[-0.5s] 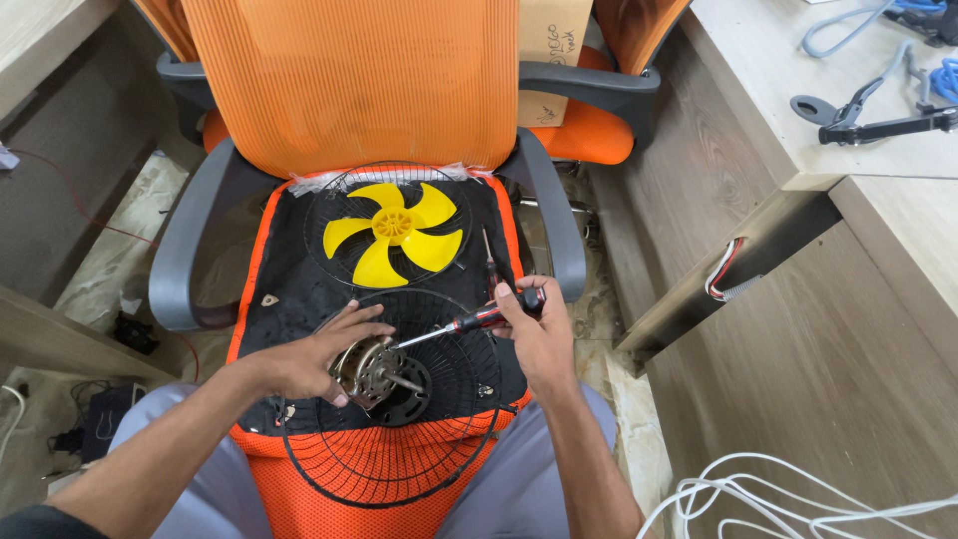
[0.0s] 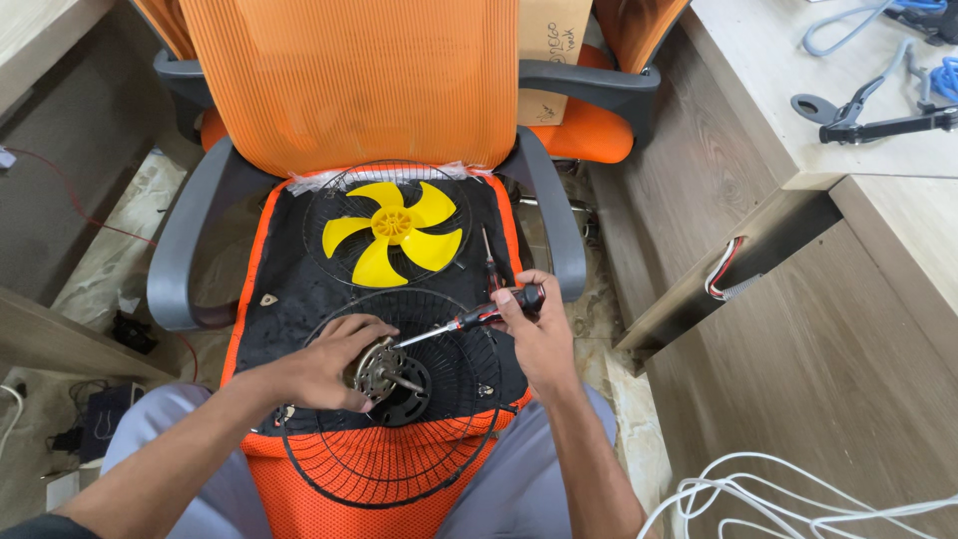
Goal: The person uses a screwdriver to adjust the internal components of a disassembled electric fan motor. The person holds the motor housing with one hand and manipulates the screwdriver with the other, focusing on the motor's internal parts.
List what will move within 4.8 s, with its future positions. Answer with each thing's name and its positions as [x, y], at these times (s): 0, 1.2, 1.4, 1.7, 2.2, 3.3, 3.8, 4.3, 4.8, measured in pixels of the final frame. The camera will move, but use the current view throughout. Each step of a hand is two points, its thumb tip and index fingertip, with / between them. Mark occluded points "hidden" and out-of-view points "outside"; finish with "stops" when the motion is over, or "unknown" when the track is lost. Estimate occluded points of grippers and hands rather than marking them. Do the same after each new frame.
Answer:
metal fan motor: [376, 371] [380, 367] [380, 366] [377, 369] [368, 372] [396, 378] stops
large red and black screwdriver: [473, 319] [473, 319] [470, 318] [490, 298] [469, 302] [463, 303] [467, 315] stops
left hand: [362, 411]/[399, 329] [386, 388]/[399, 337] [385, 388]/[397, 338] [371, 407]/[399, 328] [368, 415]/[383, 337] [407, 420]/[408, 351] [407, 418]/[404, 356] [409, 418]/[411, 351] [408, 418]/[410, 351]
right hand: [503, 292]/[516, 277] [493, 307]/[526, 277] [490, 304]/[525, 272] [507, 283]/[543, 254] [490, 274]/[526, 254] [475, 297]/[499, 250] [467, 292]/[505, 274] [471, 285]/[510, 265] [464, 285]/[504, 266]

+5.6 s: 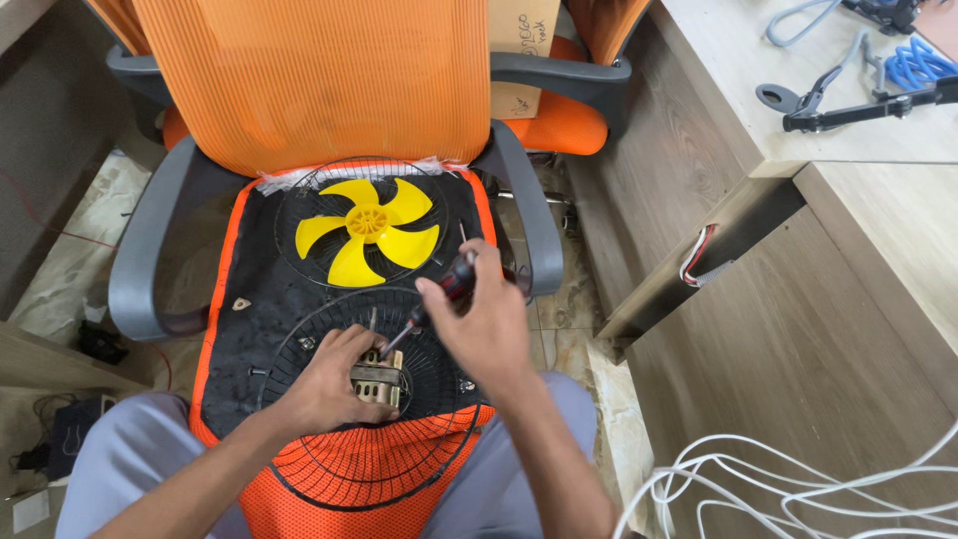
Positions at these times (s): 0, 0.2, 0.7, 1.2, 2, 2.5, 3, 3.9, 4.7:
metal fan motor: [376, 377] [374, 378] [372, 372] [374, 370] [376, 373] [375, 371] [374, 369] [383, 366] [363, 338]
large red and black screwdriver: [431, 301] [423, 299] [414, 295] [421, 288] [423, 304] [413, 310] [413, 315] [461, 277] [402, 326]
left hand: [389, 418]/[386, 352] [388, 419]/[385, 354] [392, 401]/[379, 347] [386, 411]/[364, 334] [400, 406]/[382, 351] [399, 403]/[379, 357] [396, 399]/[376, 355] [396, 400]/[385, 341] [383, 343]/[346, 303]
right hand: [422, 288]/[462, 249] [413, 289]/[450, 238] [411, 283]/[442, 227] [407, 282]/[437, 230] [420, 297]/[454, 243] [414, 304]/[446, 231] [414, 306]/[449, 262] [456, 287]/[497, 265] [418, 364]/[418, 351]

